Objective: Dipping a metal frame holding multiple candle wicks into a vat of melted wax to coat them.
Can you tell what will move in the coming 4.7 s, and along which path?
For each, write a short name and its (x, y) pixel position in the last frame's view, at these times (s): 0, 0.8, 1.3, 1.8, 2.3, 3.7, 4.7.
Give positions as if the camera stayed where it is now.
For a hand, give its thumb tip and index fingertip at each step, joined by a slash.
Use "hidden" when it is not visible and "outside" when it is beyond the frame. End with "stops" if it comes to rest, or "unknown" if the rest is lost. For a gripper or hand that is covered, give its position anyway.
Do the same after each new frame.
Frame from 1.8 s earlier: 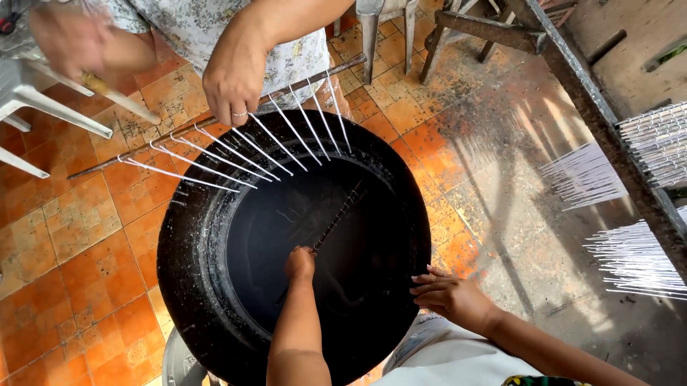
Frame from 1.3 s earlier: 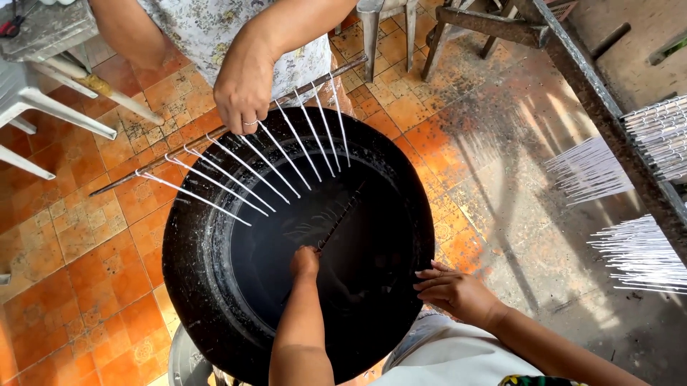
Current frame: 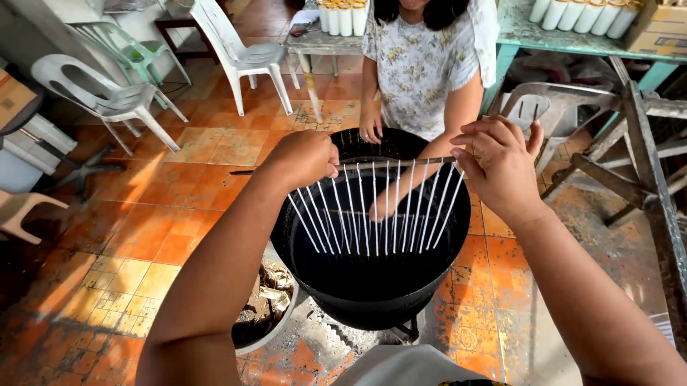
rod with hanging white candle wicks: (368, 188) (364, 162) (367, 163) (377, 160) (375, 162) (362, 164) (368, 169)
left hand: (334, 175)/(329, 173) (323, 145)/(317, 147) (344, 139)/(337, 127) (378, 131)/(372, 137) (399, 127)/(391, 132) (273, 135)/(273, 137) (306, 141)/(306, 140)
right hand: (455, 150)/(456, 144) (429, 128)/(435, 118) (433, 129)/(440, 120) (440, 126)/(445, 119) (437, 128)/(442, 118) (441, 126)/(447, 122) (444, 133)/(445, 125)

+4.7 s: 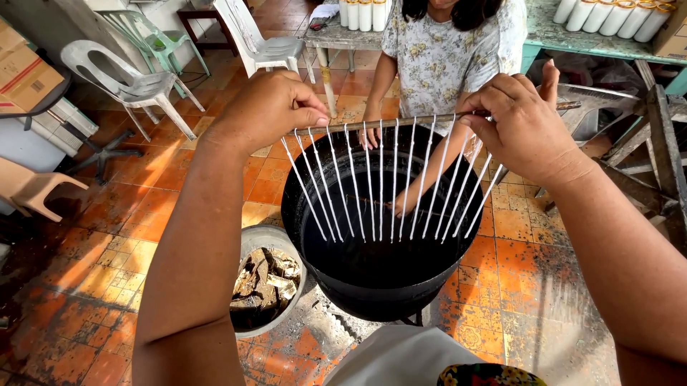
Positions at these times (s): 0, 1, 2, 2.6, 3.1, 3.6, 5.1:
rod with hanging white candle wicks: (386, 152) (382, 214) (381, 236) (383, 237) (388, 224) (381, 201) (373, 116)
left hand: (327, 120)/(326, 120) (347, 207)/(346, 206) (367, 237)/(367, 239) (370, 239)/(370, 240) (363, 223)/(362, 224) (346, 190)/(345, 191) (315, 80)/(313, 81)
right hand: (465, 119)/(466, 111) (451, 237)/(448, 237) (416, 298)/(414, 291) (418, 297)/(417, 290) (418, 289)/(416, 282) stops

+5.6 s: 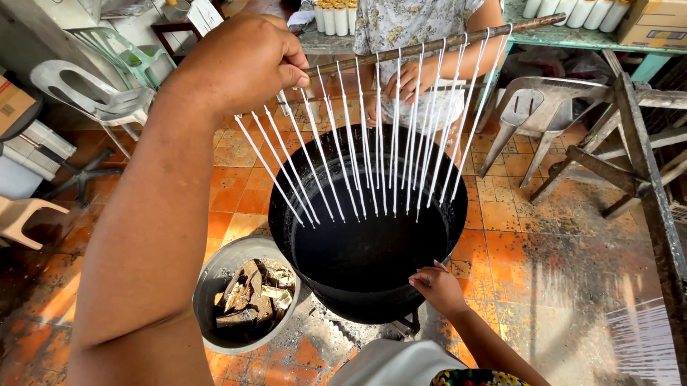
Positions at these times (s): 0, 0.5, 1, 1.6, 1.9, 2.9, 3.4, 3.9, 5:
rod with hanging white candle wicks: (360, 109) (368, 132) (374, 215) (381, 230) (382, 231) (377, 217) (371, 163) (359, 138) (356, 133)
left hand: (304, 79)/(297, 75) (312, 113)/(309, 110) (338, 213)/(338, 211) (361, 233)/(360, 234) (363, 236)/(361, 237) (357, 213)/(358, 219) (338, 156)/(334, 159) (311, 111)/(308, 119) (293, 111)/(294, 112)
right hand: (411, 279)/(409, 279) (412, 280)/(410, 281) (423, 270)/(420, 265) (424, 244)/(417, 236) (424, 247)/(414, 241) (419, 240)/(414, 239) (447, 182)/(449, 183) (403, 94)/(407, 78) (409, 95)/(410, 90)

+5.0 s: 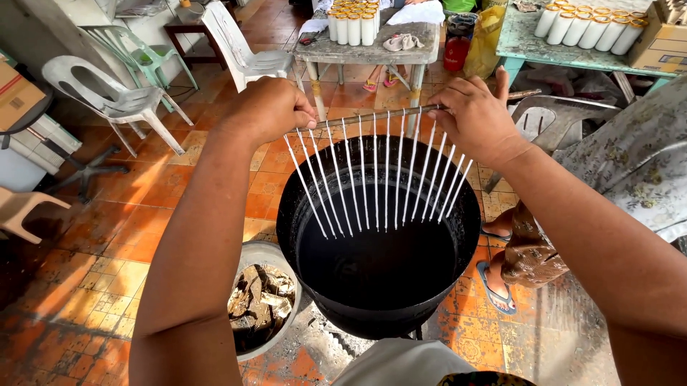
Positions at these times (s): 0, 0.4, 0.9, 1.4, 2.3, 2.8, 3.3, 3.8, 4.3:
rod with hanging white candle wicks: (376, 148) (378, 152) (380, 187) (376, 243) (378, 240) (391, 205) (395, 208) (402, 211) (405, 205)
left hand: (314, 124)/(314, 124) (315, 132)/(313, 135) (352, 180)/(351, 177) (355, 240)/(354, 238) (356, 234)/(353, 239) (353, 193)/(349, 196) (352, 194)/(350, 194) (357, 197)/(354, 197) (366, 182)/(358, 185)
right hand: (431, 112)/(432, 107) (431, 119)/(432, 113) (417, 162)/(421, 154) (450, 267)/(451, 244) (509, 366)/(510, 350) outside outside outside outside

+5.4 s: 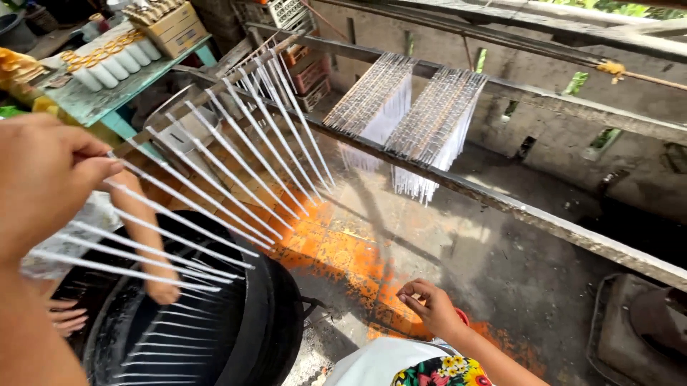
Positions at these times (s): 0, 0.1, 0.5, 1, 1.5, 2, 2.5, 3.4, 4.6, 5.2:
rod with hanging white candle wicks: (199, 159) (221, 145) (339, 121) (435, 97) (463, 91) (456, 71) (442, 38) (447, 27) (393, 4) (386, 17)
left hand: (119, 162)/(105, 156) (159, 148)/(146, 146) (293, 114)/(286, 118) (422, 84)/(403, 82) (466, 52)/(440, 17) (405, 46)/(403, 42) (386, 13)/(382, 11) (358, 11)/(357, 3) (340, 19)/(334, 23) (341, 33)/(335, 36)
right hand: (403, 295)/(399, 298) (415, 280)/(410, 281) (508, 126)/(505, 118) (484, 58)/(473, 40) (531, 39)/(522, 36) (522, 13)/(512, 12) outside outside (528, 149)/(531, 139) (533, 161)/(535, 154)

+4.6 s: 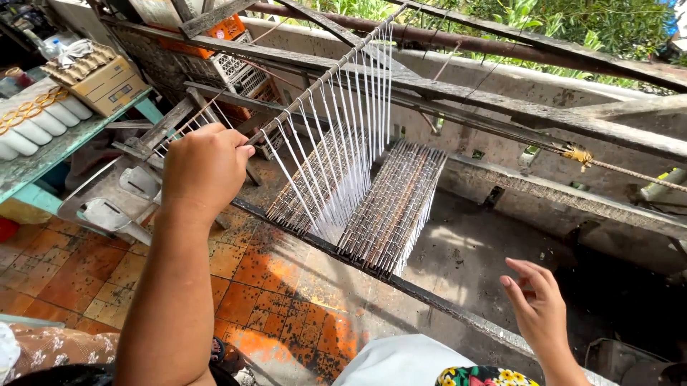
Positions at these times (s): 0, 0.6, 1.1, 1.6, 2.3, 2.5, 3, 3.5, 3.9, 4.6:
rod with hanging white candle wicks: (325, 109) (322, 114) (329, 131) (339, 170) (347, 181) stops
left hand: (250, 146)/(245, 147) (262, 147)/(256, 149) (280, 166)/(273, 170) (309, 214)/(307, 216) (320, 229)/(318, 228) (320, 228)/(318, 227) (321, 228)/(319, 227) (323, 231)/(318, 229) (328, 229)/(325, 227) (348, 242)/(345, 238)
right hand: (504, 280)/(506, 262) (512, 290)/(513, 275) (509, 294)/(509, 279) (493, 298)/(493, 283) (492, 305)/(492, 290) (492, 306)/(492, 291) (491, 305)/(491, 291) (489, 304)/(490, 291) (488, 303)/(489, 290) (481, 306)/(481, 292)

